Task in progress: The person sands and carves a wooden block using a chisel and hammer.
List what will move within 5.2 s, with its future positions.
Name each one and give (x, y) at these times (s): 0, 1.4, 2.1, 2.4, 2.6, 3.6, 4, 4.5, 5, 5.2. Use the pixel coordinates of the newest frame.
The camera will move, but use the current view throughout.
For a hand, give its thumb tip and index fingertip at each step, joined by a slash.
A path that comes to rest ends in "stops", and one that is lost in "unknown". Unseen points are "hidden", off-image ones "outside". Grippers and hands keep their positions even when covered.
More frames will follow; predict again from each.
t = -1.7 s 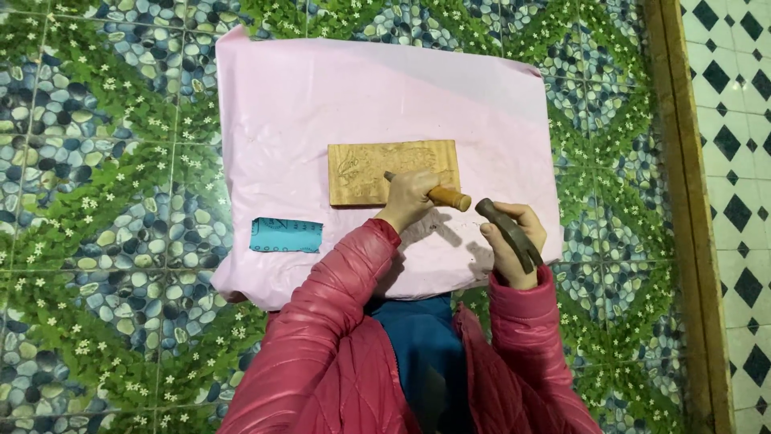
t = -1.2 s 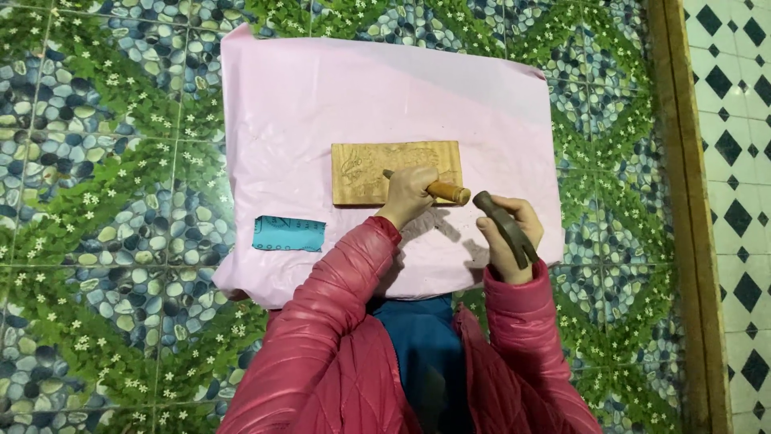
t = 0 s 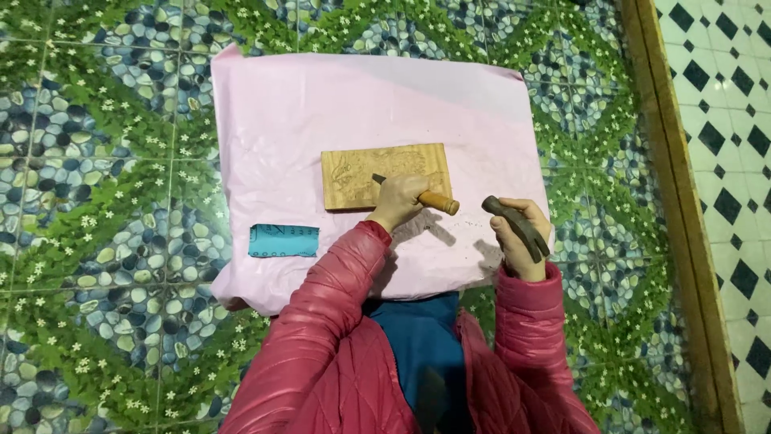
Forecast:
chisel with wooden handle: (420, 195) (209, 249) (429, 216) (430, 219) (432, 215) (447, 204) (446, 204) (437, 195) stops
claw hammer: (519, 225) (563, 250) (526, 245) (508, 242) (501, 247) (536, 237) (531, 237) (519, 224) (517, 225) (514, 228)
small table covered in pink cloth: (379, 176) (388, 196) (378, 190) stops
left hand: (430, 194)/(423, 196) (227, 243)/(224, 251) (447, 215)/(445, 211) (443, 214)/(432, 219) (444, 213)/(435, 216) (453, 204)/(447, 207) (452, 207)/(445, 207) (446, 197)/(435, 200) stops
right hand: (490, 214)/(502, 199) (551, 235)/(548, 252) (497, 249)/(503, 221) (480, 239)/(485, 219) (465, 246)/(475, 226) (518, 228)/(527, 211) (508, 227)/(519, 213) (499, 212)/(511, 195) (488, 215)/(501, 199) (489, 217)/(498, 202)

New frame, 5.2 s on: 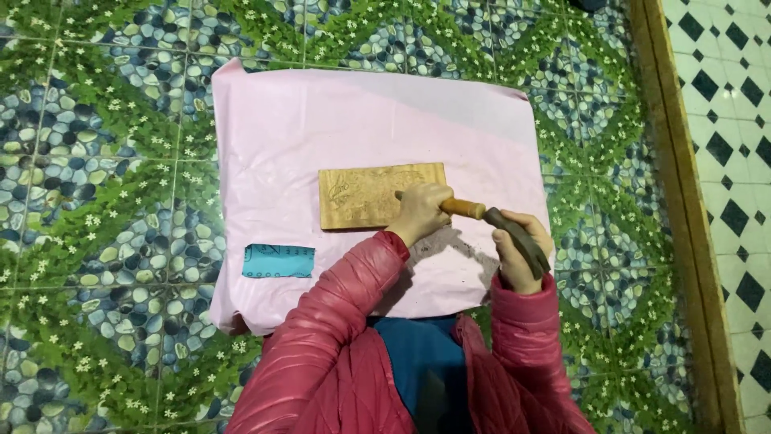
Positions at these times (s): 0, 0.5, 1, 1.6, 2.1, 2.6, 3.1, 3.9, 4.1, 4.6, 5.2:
claw hammer: (519, 237) (533, 237) (524, 236) (528, 241) (531, 238) (536, 242) (520, 240) (531, 244) (521, 245) (528, 245) (519, 242)
left hand: (450, 205)/(445, 208) (458, 211)/(459, 209) stops
right hand: (494, 226)/(504, 210) (509, 225)/(522, 209) (496, 224)/(507, 210) (501, 229)/(516, 211) (508, 225)/(520, 209) (511, 227)/(524, 210) (493, 230)/(504, 212) (501, 236)/(515, 213) (491, 237)/(502, 217) (499, 234)/(512, 213) (488, 233)/(500, 213)

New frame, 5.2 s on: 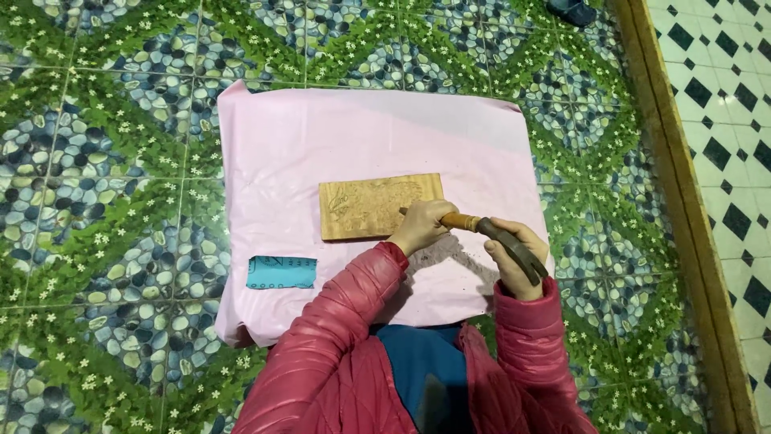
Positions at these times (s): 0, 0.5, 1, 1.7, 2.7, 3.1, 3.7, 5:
chisel with wooden handle: (445, 218) (445, 218) (445, 219) (453, 218) (451, 213) (443, 208) (438, 205) (430, 203)
claw hammer: (514, 246) (516, 248) (514, 250) (532, 251) (521, 247) (511, 232) (517, 236) (498, 230)
left hand: (453, 223)/(455, 219) (454, 223)/(457, 220) (455, 224)/(457, 222) (463, 223)/(466, 220) (461, 217)/(465, 213) (453, 211)/(460, 205) (450, 206)/(455, 199) (443, 197)/(444, 194)
right hand: (484, 238)/(495, 219) (486, 239)/(496, 219) (480, 245)/(491, 225) (506, 240)/(519, 223) (493, 235)/(506, 220) (483, 221)/(494, 206) (490, 225)/(506, 208) (468, 221)/(480, 206)

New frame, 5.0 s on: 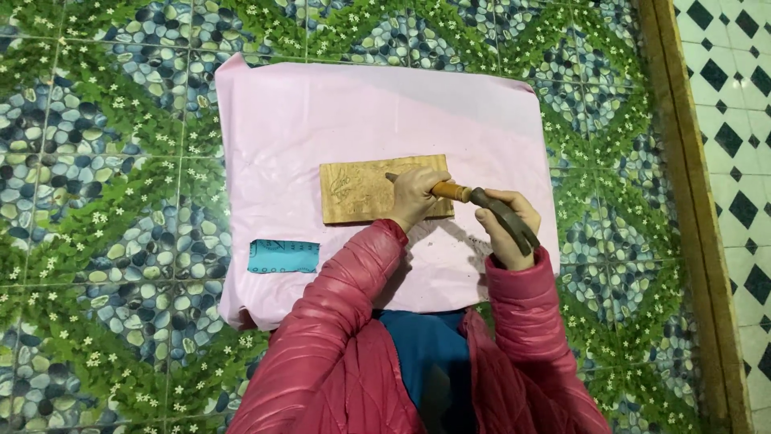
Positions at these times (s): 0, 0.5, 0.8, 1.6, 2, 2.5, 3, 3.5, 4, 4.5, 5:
chisel with wooden handle: (435, 187) (434, 186) (434, 186) (425, 194) (417, 200) (420, 201) (421, 202) (423, 207) (426, 209) (429, 206) (432, 204)
claw hammer: (506, 217) (510, 217) (505, 214) (495, 222) (489, 228) (500, 232) (499, 231) (493, 232) (497, 232) (503, 238) (509, 242)
left hand: (449, 181)/(450, 178) (449, 180)/(449, 176) (451, 184)/(452, 179) (444, 189)/(444, 184) (434, 192)/(434, 190) (438, 195)/(436, 190) (439, 195)/(438, 192) (440, 202)/(440, 198) (439, 203)/(442, 201) (448, 203)/(445, 196) (452, 201)/(450, 194)
right hand: (475, 207)/(488, 191) (479, 204)/(495, 186) (475, 202)/(489, 186) (465, 214)/(477, 196) (457, 220)/(470, 200) (468, 222)/(483, 202) (467, 220)/(483, 200) (461, 225)/(477, 204) (466, 225)/(480, 205) (474, 230)/(489, 210) (481, 233)/(498, 211)

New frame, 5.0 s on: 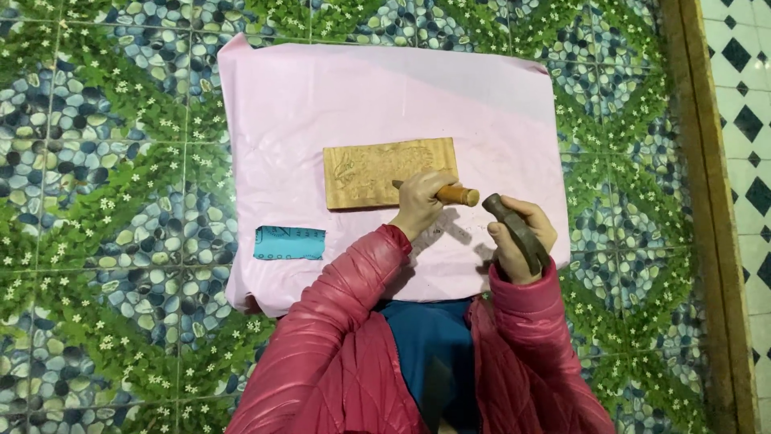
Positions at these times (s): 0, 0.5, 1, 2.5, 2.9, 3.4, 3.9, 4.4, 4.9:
chisel with wooden handle: (438, 192) (441, 193) (447, 191) (451, 185) (448, 183) (452, 186) (451, 182) (458, 188) (457, 188)
claw hammer: (518, 230) (518, 231) (523, 222) (534, 221) (532, 214) (524, 216) (522, 215) (528, 217) (543, 225)
left hand: (460, 188)/(457, 181) (457, 187)/(460, 184) (462, 193)/(463, 184) (464, 188)/(470, 178) (462, 184)/(469, 174) (464, 191)/(473, 178) (464, 188)/(472, 176) (469, 189)/(479, 183) (467, 189)/(477, 181)
right hand: (489, 221)/(507, 199) (484, 221)/(500, 200) (486, 210)/(500, 191) (504, 208)/(522, 187) (505, 199)/(524, 180) (495, 203)/(510, 184) (491, 203)/(508, 183) (498, 204)/(515, 184) (513, 213)/(529, 192)

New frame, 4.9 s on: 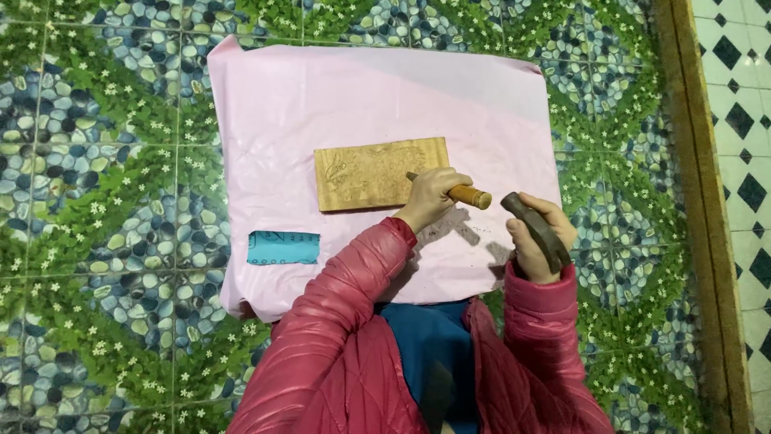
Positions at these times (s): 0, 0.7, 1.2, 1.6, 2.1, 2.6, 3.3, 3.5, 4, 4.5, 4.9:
claw hammer: (538, 228) (523, 225) (529, 233) (535, 233) (535, 228) (527, 218) (538, 222) (526, 217) (538, 223) stops
right hand: (508, 215)/(525, 194) (491, 215)/(505, 194) (498, 220)/(515, 199) (503, 220)/(522, 196) (504, 215)/(522, 193) (498, 205)/(514, 183) (508, 210)/(528, 186) (496, 205)/(511, 182) (505, 210)/(523, 188) stops

